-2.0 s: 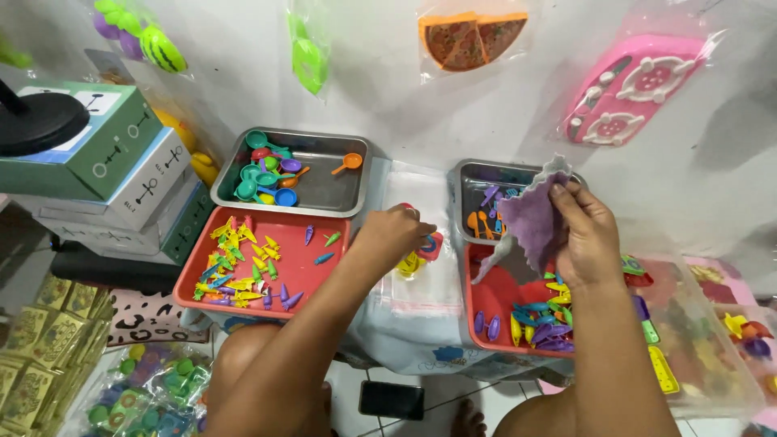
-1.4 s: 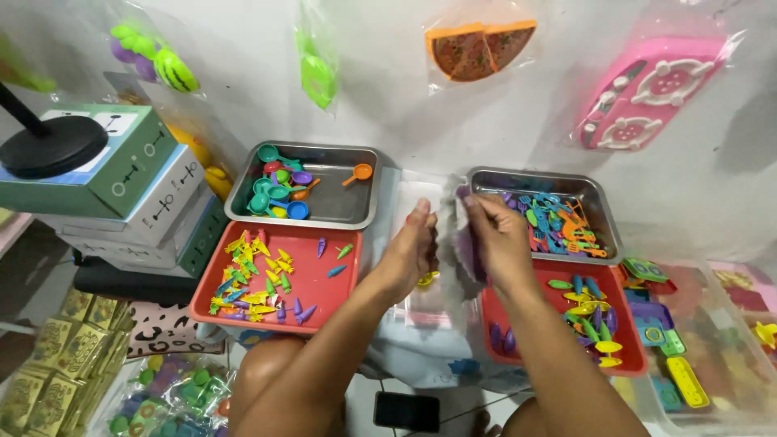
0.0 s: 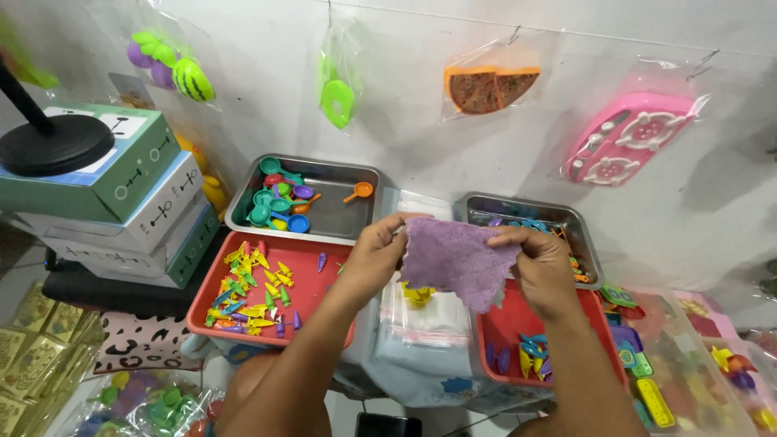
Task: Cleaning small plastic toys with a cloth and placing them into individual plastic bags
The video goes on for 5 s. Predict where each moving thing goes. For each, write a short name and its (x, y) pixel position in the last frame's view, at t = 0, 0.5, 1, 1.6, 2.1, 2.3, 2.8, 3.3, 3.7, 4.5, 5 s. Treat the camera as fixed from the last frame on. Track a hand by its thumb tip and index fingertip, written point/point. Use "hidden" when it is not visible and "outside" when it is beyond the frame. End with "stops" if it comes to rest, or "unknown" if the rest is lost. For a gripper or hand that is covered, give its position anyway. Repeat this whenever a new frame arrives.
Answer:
purple and grey cloth: (456, 259) (456, 258) (440, 258) (464, 207) stops
clear plastic bag: hidden hidden hidden hidden hidden hidden (421, 289) (432, 292) (436, 292) (427, 248) (428, 242)
left hand: (412, 237)/(426, 214) (407, 227)/(434, 205) (418, 242)/(420, 215) (389, 219)/(377, 199) (413, 296)/(414, 297) (425, 344)/(423, 333) (428, 323)/(427, 332) (416, 300)/(418, 294) (422, 300)/(431, 297) (391, 217)/(397, 208) (420, 230)/(415, 201)
right hand: (500, 244)/(494, 248) (497, 250)/(495, 259) (465, 252)/(465, 234) (507, 199)/(529, 190) (444, 301)/(443, 292) (427, 303)/(424, 274) (425, 295)/(425, 275) (431, 293)/(431, 272) (427, 291)/(428, 271) (433, 277)/(432, 261) (438, 262)/(439, 238)

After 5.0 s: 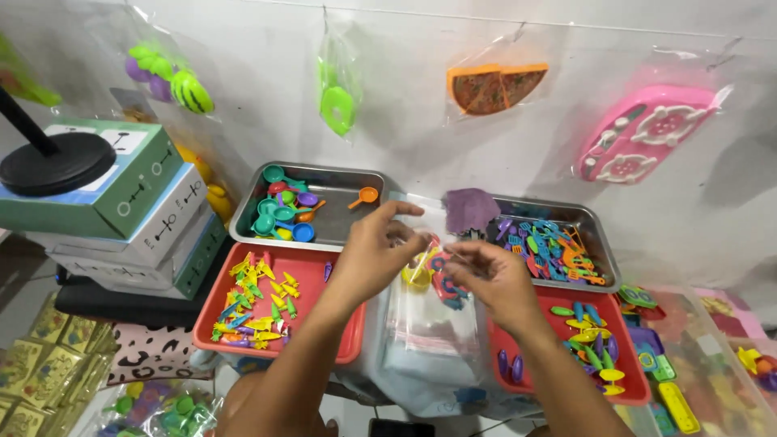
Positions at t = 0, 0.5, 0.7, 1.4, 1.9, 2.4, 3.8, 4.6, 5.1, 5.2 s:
clear plastic bag: (435, 251) (446, 235) (458, 218) (455, 248) (409, 194) (397, 218) (454, 256) (451, 265) (458, 273) (457, 273)
red toy stove with blue burners: (448, 282) (448, 282) (448, 282) (448, 282) (448, 282) (431, 266) (529, 232) (490, 218) (493, 223) (490, 226)
left hand: (426, 240)/(420, 209) (431, 232)/(429, 229) (472, 278)/(467, 243) (447, 240)/(444, 228) (385, 197)/(388, 190) (376, 201)/(382, 195) (450, 242)/(456, 234) (458, 263)/(460, 245) stops
right hand: (446, 271)/(447, 245) (472, 243)/(500, 215) (477, 272)/(460, 217) (474, 260)/(474, 233) (467, 240)/(455, 226) (432, 290)/(444, 234) (544, 239)/(546, 229) (516, 213)/(520, 193) (510, 218)/(514, 200) (504, 223)/(509, 205)

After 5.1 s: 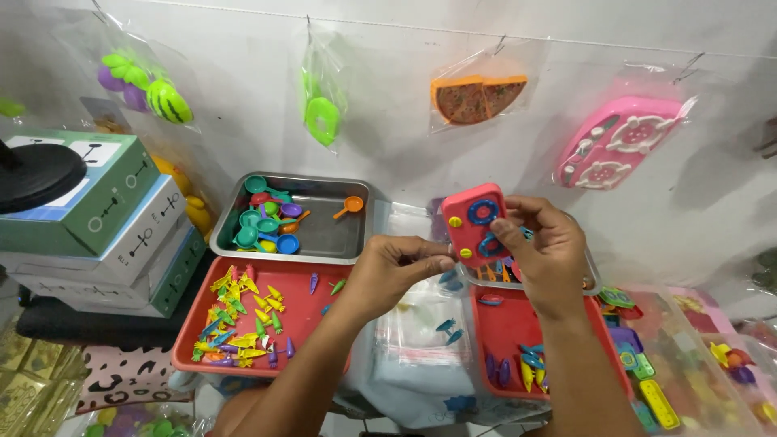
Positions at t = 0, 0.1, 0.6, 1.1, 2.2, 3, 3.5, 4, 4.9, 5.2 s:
clear plastic bag: (443, 277) (442, 277) (442, 274) (450, 267) (454, 249) (451, 240) (457, 236) (455, 229) (468, 208) (466, 214)
red toy stove with blue burners: (476, 225) (474, 228) (466, 240) (462, 250) (457, 248) (451, 259) (454, 273) (449, 255) (460, 264) (454, 265)
left hand: (447, 266)/(449, 251) (445, 264)/(448, 250) (446, 266)/(447, 255) (450, 256)/(455, 238) (443, 236)/(450, 220) (441, 239)/(440, 227) (441, 248)/(439, 218) (447, 250)/(450, 227) (443, 249)/(451, 239) (435, 235)/(444, 229)
right hand: (492, 221)/(495, 204) (486, 226)/(490, 209) (483, 234)/(478, 221) (470, 237)/(467, 229) (482, 242)/(485, 230) (464, 253)/(466, 244) (468, 253)/(470, 245) (463, 252)/(466, 233) (468, 249)/(465, 241) (464, 260)/(466, 243)

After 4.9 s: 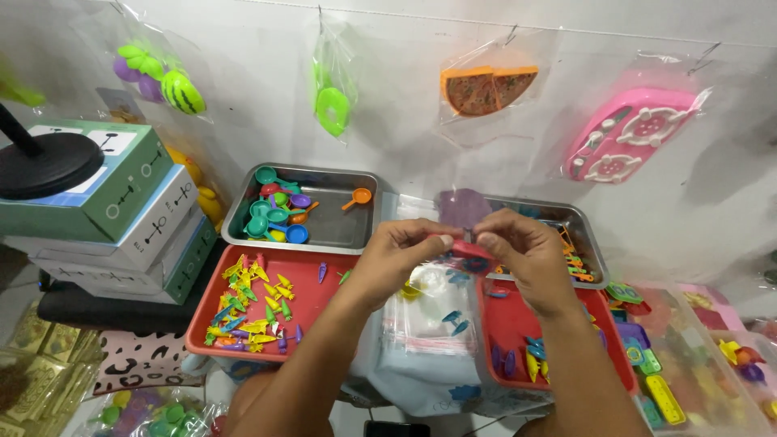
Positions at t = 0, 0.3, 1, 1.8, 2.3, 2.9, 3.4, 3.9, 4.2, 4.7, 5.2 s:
clear plastic bag: (476, 200) (474, 206) (497, 195) (459, 200) (452, 210) (378, 205) (365, 200) (364, 195) (412, 238) (424, 249) (426, 252)
red toy stove with blue burners: (467, 255) (462, 256) (461, 256) (434, 276) (431, 269) (384, 262) (371, 258) (372, 259) (403, 266) (413, 286) (412, 296)
yellow toy utensil set: hidden hidden hidden hidden hidden (407, 276) (407, 276) (433, 246) (453, 237) (450, 239) (450, 246)
left hand: (451, 241)/(458, 232) (442, 227)/(452, 221) (458, 245)/(462, 226) (439, 225)/(446, 215) (429, 218)/(438, 208) (378, 190)/(389, 175) (370, 186)/(380, 171) (369, 182)/(382, 169) (415, 204)/(434, 203) (456, 245)/(454, 217) (455, 255)/(452, 224)
right hand: (476, 242)/(473, 233) (472, 252)/(473, 236) (500, 225)/(498, 218) (456, 263)/(456, 255) (449, 273)/(446, 255) (448, 281)/(441, 251) (419, 262)/(435, 253) (457, 241)/(454, 231) (482, 237)/(483, 225) (469, 232)/(468, 218) (476, 239)/(473, 220)

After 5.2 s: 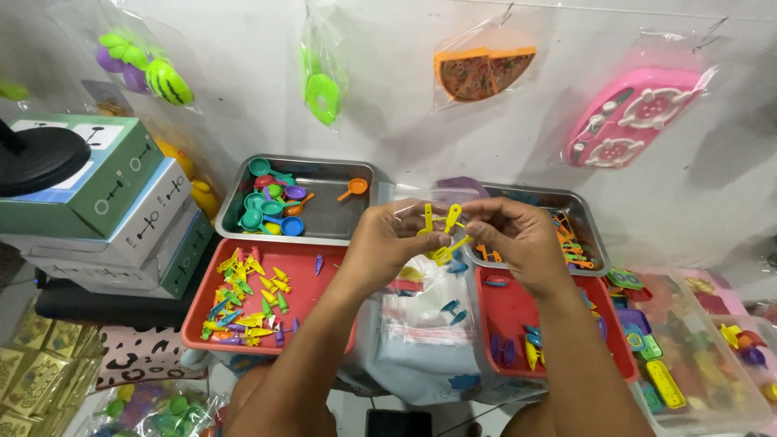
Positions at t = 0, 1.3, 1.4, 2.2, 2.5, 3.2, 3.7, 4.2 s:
clear plastic bag: (419, 240) (413, 228) (413, 227) (408, 219) (416, 221) (416, 234) (415, 252) (421, 257)
red toy stove with blue burners: (404, 285) (409, 272) (408, 269) (406, 264) (413, 265) (416, 274) (414, 298) (414, 300)
yellow toy utensil set: (443, 234) (443, 220) (442, 219) (437, 213) (445, 225) (514, 186) (481, 192) (474, 203)
left hand: (448, 243)/(445, 211) (446, 225)/(436, 195) (446, 224)/(436, 194) (441, 217)/(432, 190) (456, 229)/(448, 201) (427, 208)/(442, 192) (453, 233)/(454, 212) (456, 239)/(456, 208)
right hand: (470, 226)/(467, 207) (508, 214)/(524, 170) (505, 211)/(514, 173) (532, 217)/(573, 171) (469, 221)/(475, 201) (559, 201)/(566, 177) (516, 202)/(527, 182) (500, 208)/(508, 180)

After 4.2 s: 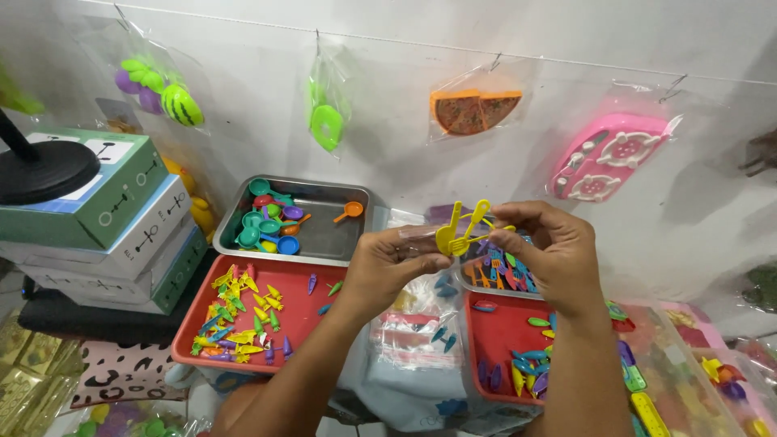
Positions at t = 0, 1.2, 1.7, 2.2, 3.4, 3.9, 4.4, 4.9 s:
clear plastic bag: (415, 279) (422, 293) (420, 289) (422, 290) (420, 299) (422, 298) (420, 294) (414, 278)
red toy stove with blue burners: (408, 320) (414, 329) (415, 326) (418, 327) (413, 332) (418, 333) (417, 329) (411, 312)
yellow toy utensil set: (466, 231) (447, 248) (446, 249) (443, 248) (446, 247) (444, 245) (438, 254) (435, 255)
left hand: (449, 264)/(449, 235) (449, 263)/(452, 234) (446, 264)/(448, 232) (442, 262)/(443, 234) (448, 281)/(450, 256) (446, 270)/(446, 250) (438, 254)/(440, 230) (435, 247)/(436, 217)
right hand: (490, 237)/(497, 212) (467, 263)/(466, 233) (470, 241)/(470, 224) (472, 234)/(478, 213) (472, 236)/(470, 217) (467, 238)/(473, 210) (463, 253)/(462, 234) (443, 272)/(441, 240)

